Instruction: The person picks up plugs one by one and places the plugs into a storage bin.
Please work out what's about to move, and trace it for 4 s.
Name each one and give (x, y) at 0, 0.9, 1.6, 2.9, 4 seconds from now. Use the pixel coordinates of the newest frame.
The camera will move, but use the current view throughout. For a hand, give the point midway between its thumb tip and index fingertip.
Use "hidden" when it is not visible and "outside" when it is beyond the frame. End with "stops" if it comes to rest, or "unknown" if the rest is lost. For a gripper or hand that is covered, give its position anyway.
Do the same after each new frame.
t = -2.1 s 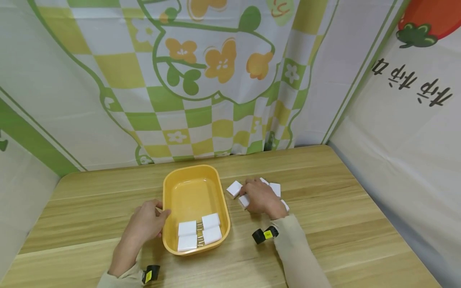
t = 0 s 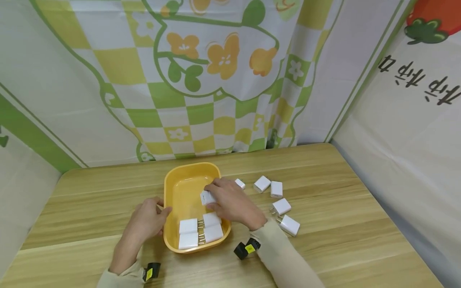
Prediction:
white plug adapter: (208, 198) (204, 205) (204, 207) (208, 207) (208, 207)
right hand: (200, 196) (200, 204) (204, 206) (200, 196) (228, 183)

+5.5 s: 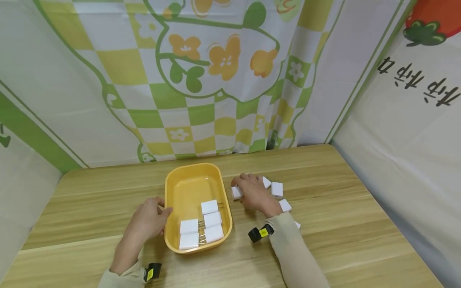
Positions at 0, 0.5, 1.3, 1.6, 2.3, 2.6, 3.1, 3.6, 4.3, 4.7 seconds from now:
white plug adapter: (236, 193) (236, 183) (206, 194) (192, 200) (184, 210) (184, 211) (184, 214) (184, 214) stops
right hand: (230, 191) (228, 180) (198, 194) (185, 200) (177, 209) (177, 210) (179, 213) (179, 213) (186, 207) (196, 203)

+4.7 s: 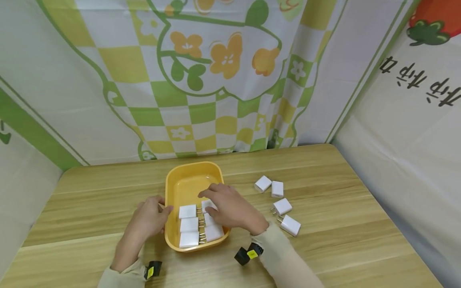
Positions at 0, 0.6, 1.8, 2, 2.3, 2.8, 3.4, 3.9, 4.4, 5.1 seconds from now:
white plug adapter: (263, 183) hidden (257, 189) (255, 191) (253, 192) (249, 191) (236, 185) (212, 184) (201, 188) (202, 193)
right hand: (197, 202) (227, 180) (251, 189) (249, 190) (246, 191) (239, 191) (227, 185) (204, 184) (194, 188) (200, 192)

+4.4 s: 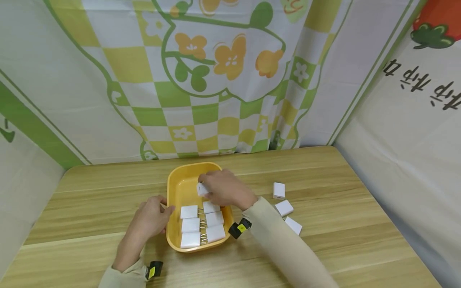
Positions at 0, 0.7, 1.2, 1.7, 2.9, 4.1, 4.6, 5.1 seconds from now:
right hand: (196, 188) (202, 192) (203, 194) (203, 196) (199, 189) (255, 180) (268, 185) (268, 190)

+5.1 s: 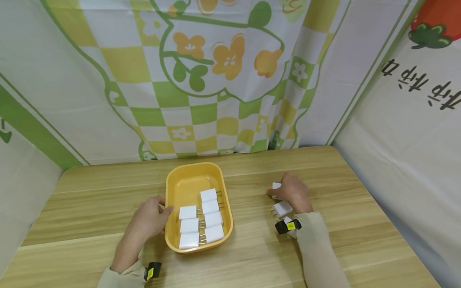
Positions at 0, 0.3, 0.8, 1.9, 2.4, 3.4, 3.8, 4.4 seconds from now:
white plug adapter: (277, 188) (276, 187) (270, 185) (229, 179) (202, 184) (201, 183) (201, 185) hidden
right hand: (267, 190) (268, 191) (261, 185) (220, 179) (193, 184) (196, 182) (197, 185) (198, 187)

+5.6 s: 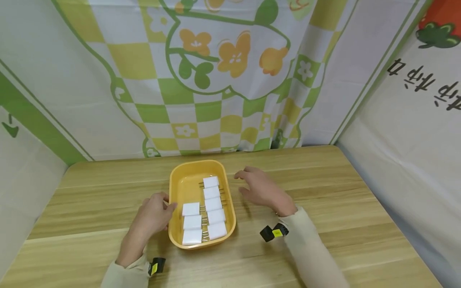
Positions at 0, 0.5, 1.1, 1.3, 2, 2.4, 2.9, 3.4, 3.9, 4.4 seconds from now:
white plug adapter: (285, 208) (285, 208) (283, 206) (283, 206) (276, 200) (258, 194) (224, 186) (197, 187) (187, 192) (185, 196)
right hand: (230, 183) (251, 189) (273, 203) (273, 206) (264, 201) (246, 193) (213, 187) (190, 188) (183, 194) (184, 197)

